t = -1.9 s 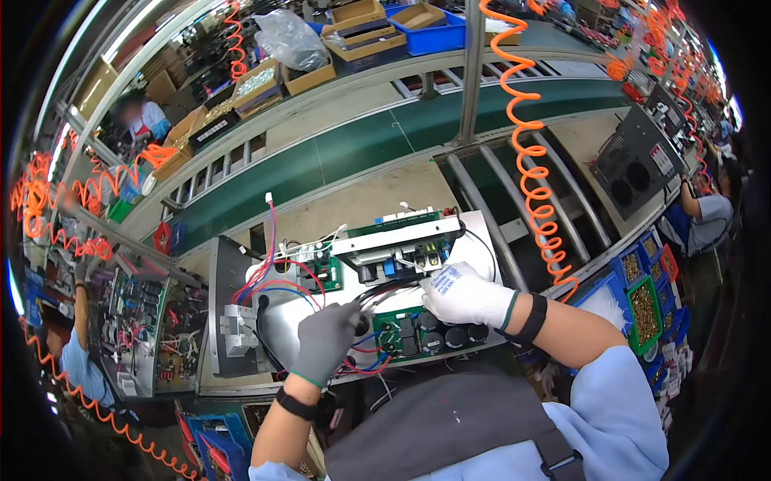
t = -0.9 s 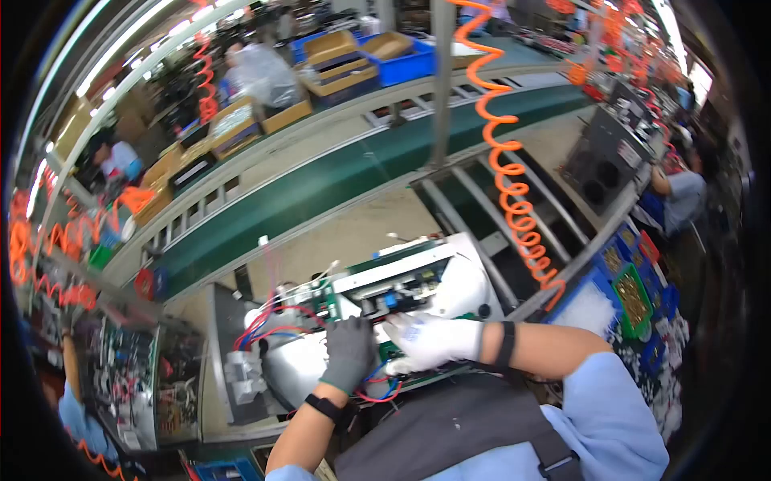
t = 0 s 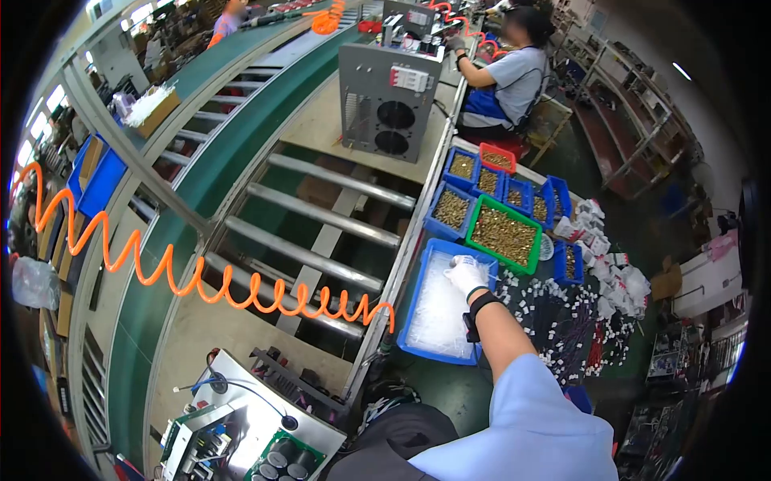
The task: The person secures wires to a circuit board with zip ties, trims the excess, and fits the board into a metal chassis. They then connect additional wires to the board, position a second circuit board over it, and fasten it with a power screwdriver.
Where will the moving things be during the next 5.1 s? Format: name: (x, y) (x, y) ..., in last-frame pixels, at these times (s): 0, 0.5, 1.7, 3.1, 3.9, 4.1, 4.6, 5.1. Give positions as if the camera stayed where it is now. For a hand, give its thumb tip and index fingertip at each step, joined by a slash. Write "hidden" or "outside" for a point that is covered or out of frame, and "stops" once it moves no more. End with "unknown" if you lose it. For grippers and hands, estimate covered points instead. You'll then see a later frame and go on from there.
white zip tie: hidden (487, 243) outside (227, 471) (223, 467) (224, 468) outside (222, 474)
bundle of red and black wires: hidden hidden (227, 466) (228, 477) (230, 478) (230, 478) outside outside
left hand: (227, 475)/(216, 458) (226, 472)/(221, 466) (229, 480)/(217, 466) (211, 471)/(212, 466) (227, 476)/(222, 467) (222, 475)/(220, 468) outside (218, 475)/(219, 471)
right hand: (449, 268)/(453, 266) (481, 251)/(483, 240) outside/(235, 479) (239, 480)/(239, 471) outside/(234, 473) (233, 480)/(236, 473) outside/(229, 477) outside/(224, 473)

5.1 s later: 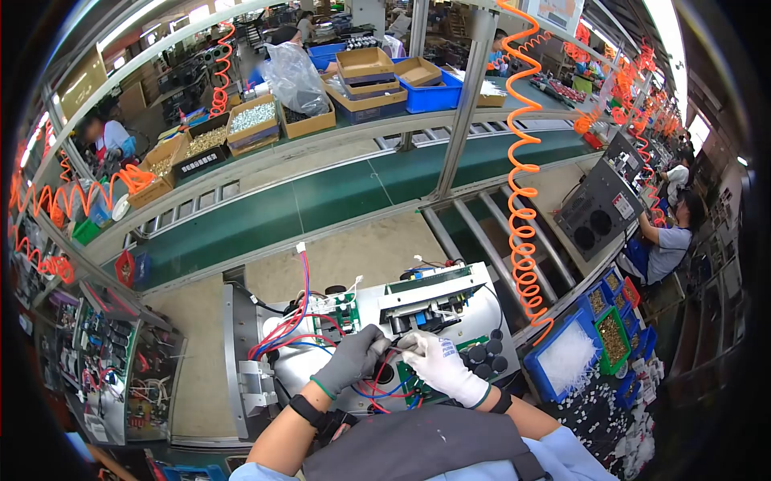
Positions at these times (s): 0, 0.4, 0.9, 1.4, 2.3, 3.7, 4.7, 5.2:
black cable: (493, 296) (493, 296) (493, 296) (493, 296) (493, 296) (493, 296) (490, 284) (534, 252)
bundle of red and black wires: (385, 358) (385, 363) (385, 366) (401, 345) (393, 339) (394, 346) (401, 342) hidden
left hand: (388, 342)/(381, 342) (393, 345)/(387, 342) (399, 349)/(388, 347) (392, 355)/(387, 346) (387, 340)/(382, 335) (381, 345)/(384, 328) (370, 344)/(369, 326) (453, 309)/(452, 286)
right hand: (404, 354)/(401, 343) (400, 353)/(402, 342) (405, 360)/(407, 353) (418, 375)/(419, 338) (407, 361)/(406, 339) (387, 361)/(393, 364) (502, 305)/(509, 308) (506, 202)/(492, 206)

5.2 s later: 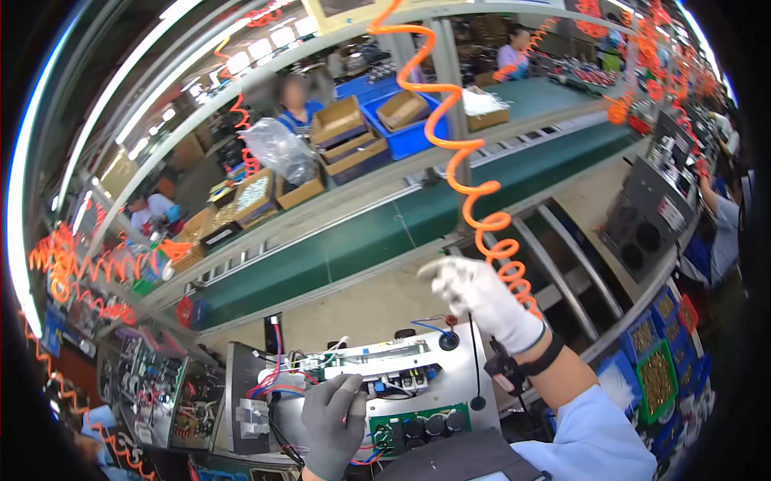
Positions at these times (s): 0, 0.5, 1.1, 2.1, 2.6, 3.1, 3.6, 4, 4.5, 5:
black cable: (473, 343) (466, 363) (453, 346) (446, 341) hidden hidden hidden (456, 338) (454, 336) (452, 342)
left hand: (361, 396)/(355, 377) (378, 347)/(376, 340) (367, 338)/(365, 315) (366, 341)/(365, 314) (388, 340)/(383, 332) (376, 343)/(359, 323) (356, 376)/(356, 358) (382, 346)/(378, 331) (403, 345)/(392, 340) (395, 334)/(384, 338)
right hand: (438, 283)/(423, 288) (409, 338)/(400, 333) (379, 333)/(388, 339) (378, 343)/(387, 347) (436, 315)/(446, 317) (386, 323)/(384, 313) (360, 376)/(353, 362) (417, 318)/(410, 310) (429, 330)/(419, 331) (426, 341)/(412, 343)

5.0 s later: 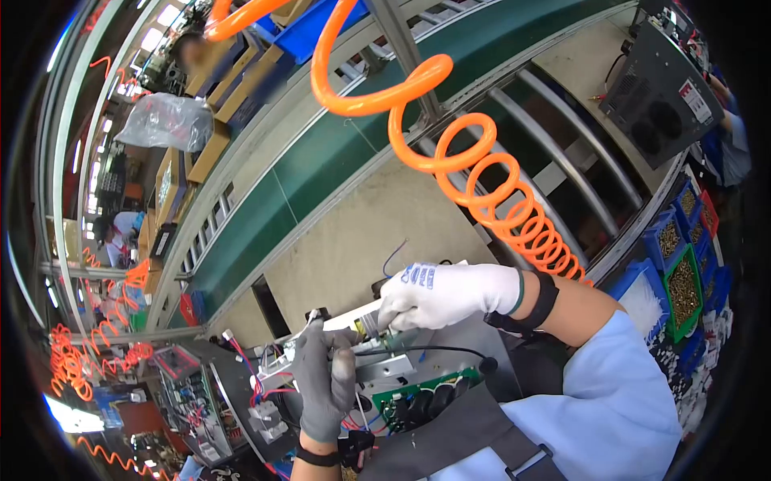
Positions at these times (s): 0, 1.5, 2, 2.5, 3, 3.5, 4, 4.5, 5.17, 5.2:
blue wire with terminal: (392, 259) (395, 207) (388, 267) (449, 231) (406, 294) (389, 310) (340, 366) (358, 379) (337, 316) (336, 316)
black cable: (428, 349) (440, 340) (453, 336) stops
left hand: (347, 346)/(340, 341) (364, 368)/(349, 354) (322, 416)/(314, 409) (367, 402)/(366, 394) (338, 411)/(332, 403) (359, 373)/(346, 371) (251, 446)/(247, 433) outside/(303, 472) (331, 378)/(325, 370) (329, 379)/(323, 371)
right hand: (398, 328)/(382, 331) (403, 229)/(384, 215) (406, 298)/(382, 286) (473, 252)/(461, 238) (423, 310)/(408, 307) (424, 320)/(403, 305) (457, 297)/(441, 280) (418, 421)/(391, 400) (319, 356)/(321, 340) (320, 354)/(322, 338)

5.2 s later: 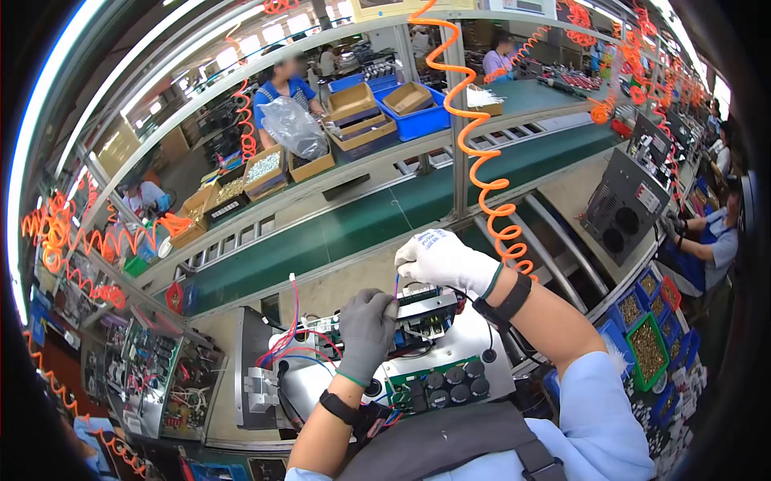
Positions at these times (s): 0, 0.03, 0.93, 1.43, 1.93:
blue wire with terminal: (396, 284) (396, 284) (416, 331) hidden hidden
left hand: (395, 306)/(390, 302) (393, 306)/(389, 301) (424, 352)/(423, 359) (460, 321)/(452, 334) unknown
right hand: (405, 273)/(403, 271) (406, 272)/(404, 270) (447, 343)/(438, 334) (574, 338)/(572, 329) unknown

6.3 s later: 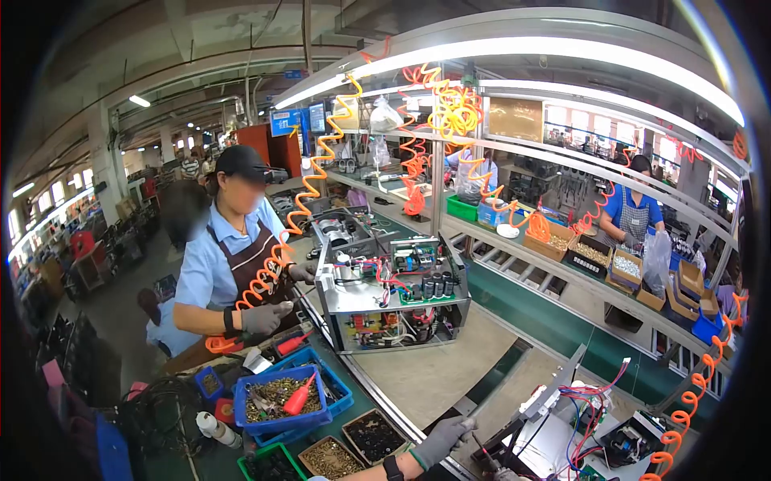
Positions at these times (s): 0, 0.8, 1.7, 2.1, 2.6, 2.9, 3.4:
pneumatic screwdriver: (492, 462) outside hidden hidden hidden outside outside
left hand: (472, 420)/(476, 429) (598, 434)/(592, 442) (641, 442)/(646, 440) (645, 450)/(646, 448) (646, 449)/(647, 447) stops
right hand: outside/(521, 480) outside unknown

